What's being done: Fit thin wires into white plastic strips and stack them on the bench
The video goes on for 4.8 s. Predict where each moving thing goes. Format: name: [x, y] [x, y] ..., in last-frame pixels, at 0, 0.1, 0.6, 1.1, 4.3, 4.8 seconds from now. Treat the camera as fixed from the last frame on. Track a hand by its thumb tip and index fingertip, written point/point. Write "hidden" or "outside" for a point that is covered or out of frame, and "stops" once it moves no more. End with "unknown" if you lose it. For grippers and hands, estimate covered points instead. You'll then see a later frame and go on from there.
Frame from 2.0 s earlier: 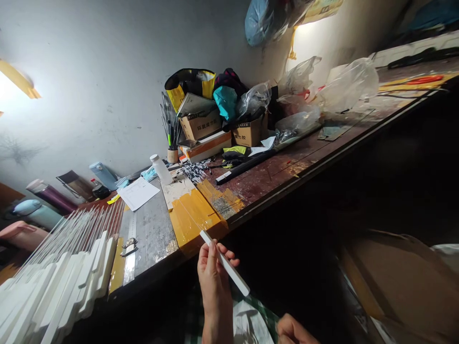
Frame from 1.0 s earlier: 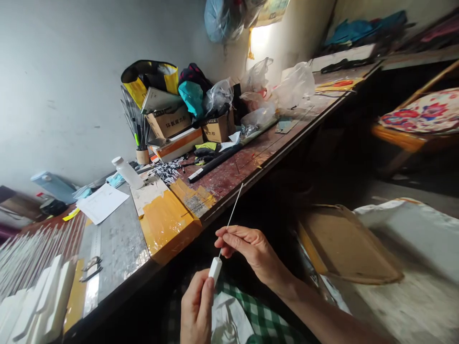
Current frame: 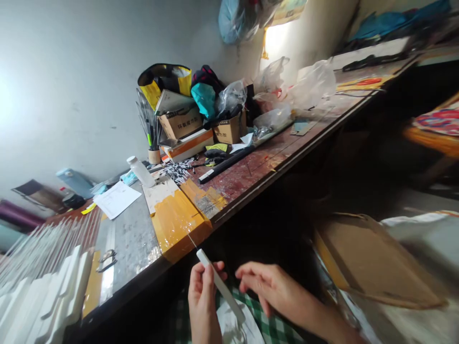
white plastic strip: [219, 285] [219, 276] [216, 259] [218, 259] [213, 275] [205, 278]
thin silver metal rod: [192, 241] [191, 236] [174, 220] [175, 222] [178, 225] [178, 231]
left hand: [210, 266]/[212, 266] [207, 258]/[210, 260] [206, 237]/[207, 243] [203, 237]/[209, 236] [200, 246]/[206, 249] [192, 249]/[199, 251]
right hand: [242, 272]/[236, 278] [243, 300]/[240, 302] [248, 289]/[250, 301] [249, 287]/[255, 308] unknown

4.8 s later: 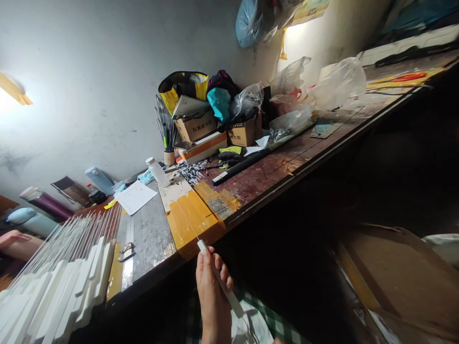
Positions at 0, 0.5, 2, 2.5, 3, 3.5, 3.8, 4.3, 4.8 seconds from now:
white plastic strip: [220, 278] [217, 287] [239, 286] [225, 278] [206, 290] [202, 294] [201, 304] [192, 282] [194, 282]
thin silver metal rod: [194, 230] [212, 236] [261, 244] [233, 238] [199, 235] [197, 236] [201, 237] [203, 234] [195, 238]
left hand: [208, 248]/[214, 251] [209, 257]/[225, 258] [242, 290]/[238, 287] [229, 280]/[226, 276] [202, 274]/[207, 273] [197, 277]/[206, 276] [196, 279]/[210, 282] [197, 279]/[190, 280] [198, 282]/[192, 282]

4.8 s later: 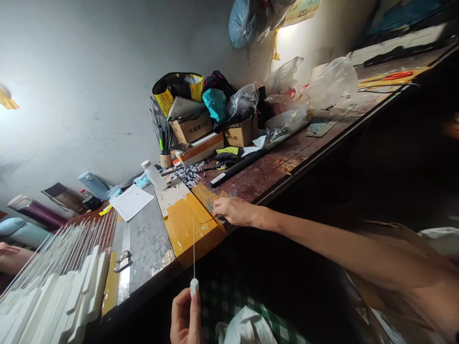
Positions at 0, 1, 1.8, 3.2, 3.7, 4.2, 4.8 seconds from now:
white plastic strip: [194, 291] [214, 299] [189, 296] hidden hidden [221, 303] [236, 259]
thin silver metal rod: [194, 245] [231, 254] hidden hidden hidden hidden hidden
thin dark wire: hidden hidden hidden [227, 238] [229, 242] [208, 259] [190, 221]
left hand: [198, 292]/[192, 291] [212, 303]/[212, 298] [183, 283]/[190, 273] unknown
right hand: [224, 213]/[215, 222] [231, 266]/[220, 260] [221, 215]/[214, 212] [225, 216]/[223, 220] [228, 209]/[225, 211] [234, 204]/[228, 200] [269, 283]/[271, 293]

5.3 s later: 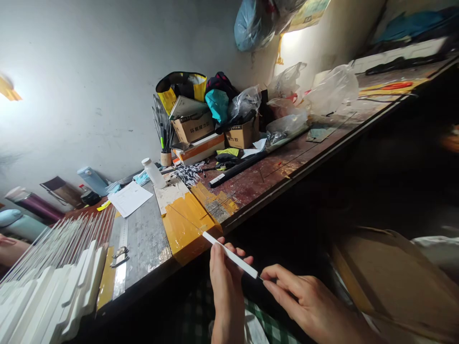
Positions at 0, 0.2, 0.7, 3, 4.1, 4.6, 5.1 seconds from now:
white plastic strip: [230, 255] [231, 257] [236, 257] [232, 267] [229, 279] [221, 275] [209, 277]
thin dark wire: [186, 219] [186, 221] [191, 219] [185, 224] [189, 227] [185, 223] [205, 226]
left hand: [219, 242]/[223, 240] [222, 243]/[225, 246] [226, 241]/[231, 241] [219, 243]/[221, 248] [212, 247]/[219, 250] [204, 238]/[210, 243] [202, 242]/[218, 245]
right hand: [267, 280]/[263, 287] [269, 281]/[262, 286] [275, 288]/[270, 290] [265, 302]/[266, 317] unknown

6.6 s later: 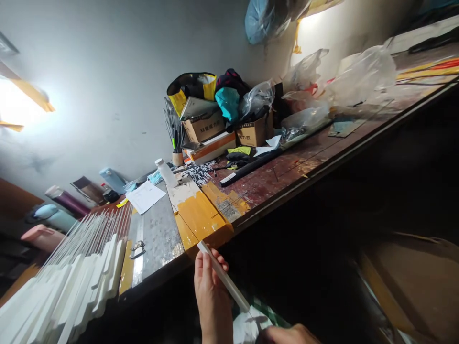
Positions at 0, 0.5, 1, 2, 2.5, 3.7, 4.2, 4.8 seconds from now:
white plastic strip: [224, 277] [221, 280] [214, 287] [220, 293] [205, 306] [193, 279] [144, 333] [131, 340]
thin dark wire: [188, 226] [188, 226] [210, 236] [219, 248] [205, 250] [199, 245] [143, 270] [134, 269]
left hand: [207, 252]/[209, 249] [206, 250]/[208, 250] [209, 252]/[219, 255] [220, 277]/[223, 275] [202, 277]/[215, 288] [199, 280]/[194, 275] [144, 300]/[150, 304] [132, 299]/[139, 305]

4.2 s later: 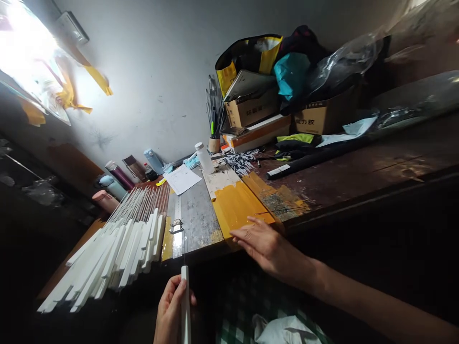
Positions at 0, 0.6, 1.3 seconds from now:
white plastic strip: [186, 305] [174, 306] [179, 297]
thin dark wire: [184, 248] [175, 245] [176, 241]
left hand: [186, 276]/[190, 281] [175, 271]/[180, 278] [179, 268]/[181, 268]
right hand: [242, 241]/[228, 235] [180, 252]/[172, 250] [182, 244]/[170, 231]

